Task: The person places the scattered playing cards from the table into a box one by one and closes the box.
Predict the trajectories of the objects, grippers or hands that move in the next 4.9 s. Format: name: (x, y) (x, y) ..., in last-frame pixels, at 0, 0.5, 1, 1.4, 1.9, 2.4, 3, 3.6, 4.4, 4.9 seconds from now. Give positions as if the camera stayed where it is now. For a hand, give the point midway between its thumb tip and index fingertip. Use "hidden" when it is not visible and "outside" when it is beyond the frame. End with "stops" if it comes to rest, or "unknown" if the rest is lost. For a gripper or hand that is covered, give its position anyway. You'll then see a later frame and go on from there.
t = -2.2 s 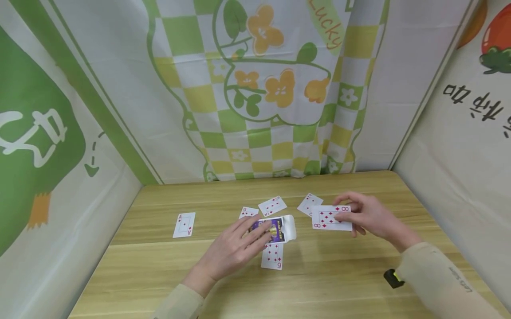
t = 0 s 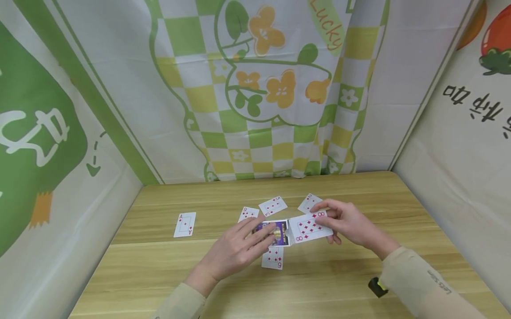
eight of diamonds card: (311, 227) (310, 227) (310, 228) (312, 228) (305, 231) (302, 232) (299, 232) (296, 232) (293, 231) (292, 229)
right hand: (306, 215) (307, 215) (305, 216) (306, 214) (301, 220) (303, 222) (302, 223) (296, 229) stops

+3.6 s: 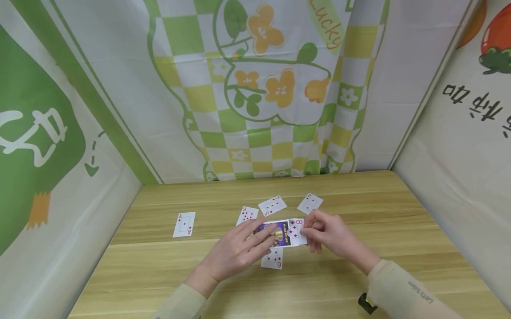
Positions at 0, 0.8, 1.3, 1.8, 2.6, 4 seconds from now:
right hand: (295, 229) (292, 229) (291, 230) (292, 230) (290, 233) (308, 217)

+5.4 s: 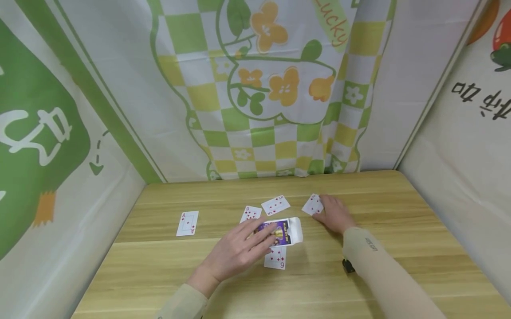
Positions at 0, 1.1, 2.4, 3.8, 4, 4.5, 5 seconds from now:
two of diamonds card: (314, 206) (322, 221) (327, 231) (335, 224) (334, 222) (328, 218) (321, 217)
right hand: (309, 204) (316, 220) (317, 222) (335, 215) (335, 214) (335, 210) (329, 210)

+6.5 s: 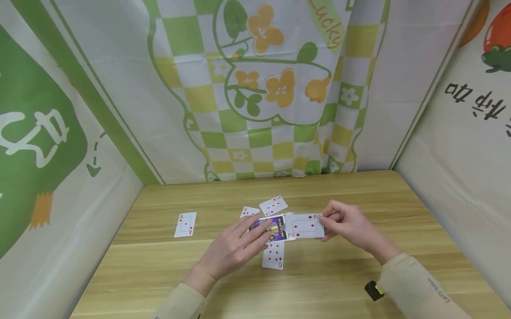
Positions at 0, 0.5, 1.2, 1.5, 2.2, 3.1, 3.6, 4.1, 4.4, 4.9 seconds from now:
purple playing card box: (271, 229) (271, 230) (271, 231) (271, 230) (271, 230) (269, 229) (267, 228) (272, 222) (277, 221) (282, 220)
two of diamonds card: (306, 226) (300, 227) (294, 229) (292, 228) (289, 225) hidden hidden hidden hidden hidden
left hand: (261, 236) (262, 237) (262, 238) (262, 238) (263, 237) (259, 237) (257, 236) (264, 231) (268, 230) (273, 231)
right hand: (313, 220) (307, 221) (295, 226) (292, 229) (287, 230) (293, 233) (288, 240) (283, 236) (282, 227) (287, 218)

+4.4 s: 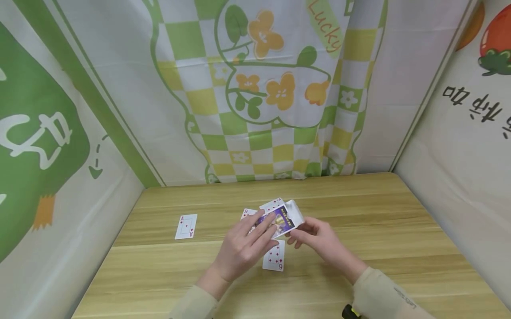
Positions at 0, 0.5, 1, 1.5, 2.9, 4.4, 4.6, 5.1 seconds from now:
purple playing card box: (278, 222) (282, 221) (286, 227) (287, 236) (284, 221) (292, 217) stops
left hand: (269, 231) (273, 232) (268, 218) (269, 228) (267, 221) (252, 225) (235, 222) (191, 218)
right hand: (283, 228) (287, 219) (290, 217) (286, 218) (274, 224) (285, 222) (288, 222) (292, 223)

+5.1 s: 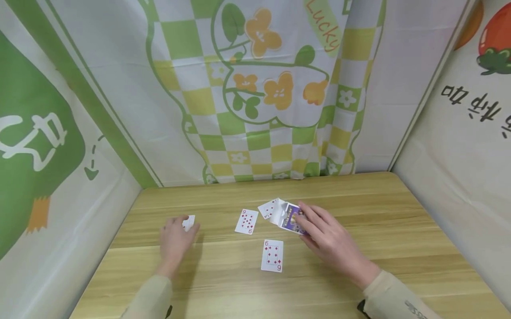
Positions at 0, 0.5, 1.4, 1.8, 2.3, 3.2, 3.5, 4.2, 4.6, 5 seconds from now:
ace of diamonds card: (187, 223) (185, 224) (183, 228) (184, 234) (185, 235) (185, 234) (191, 227) (226, 207) (242, 206) (256, 211)
left hand: (189, 219) (180, 224) (174, 233) (174, 236) (175, 239) (174, 232) (179, 223) (211, 205) (227, 204) (240, 208)

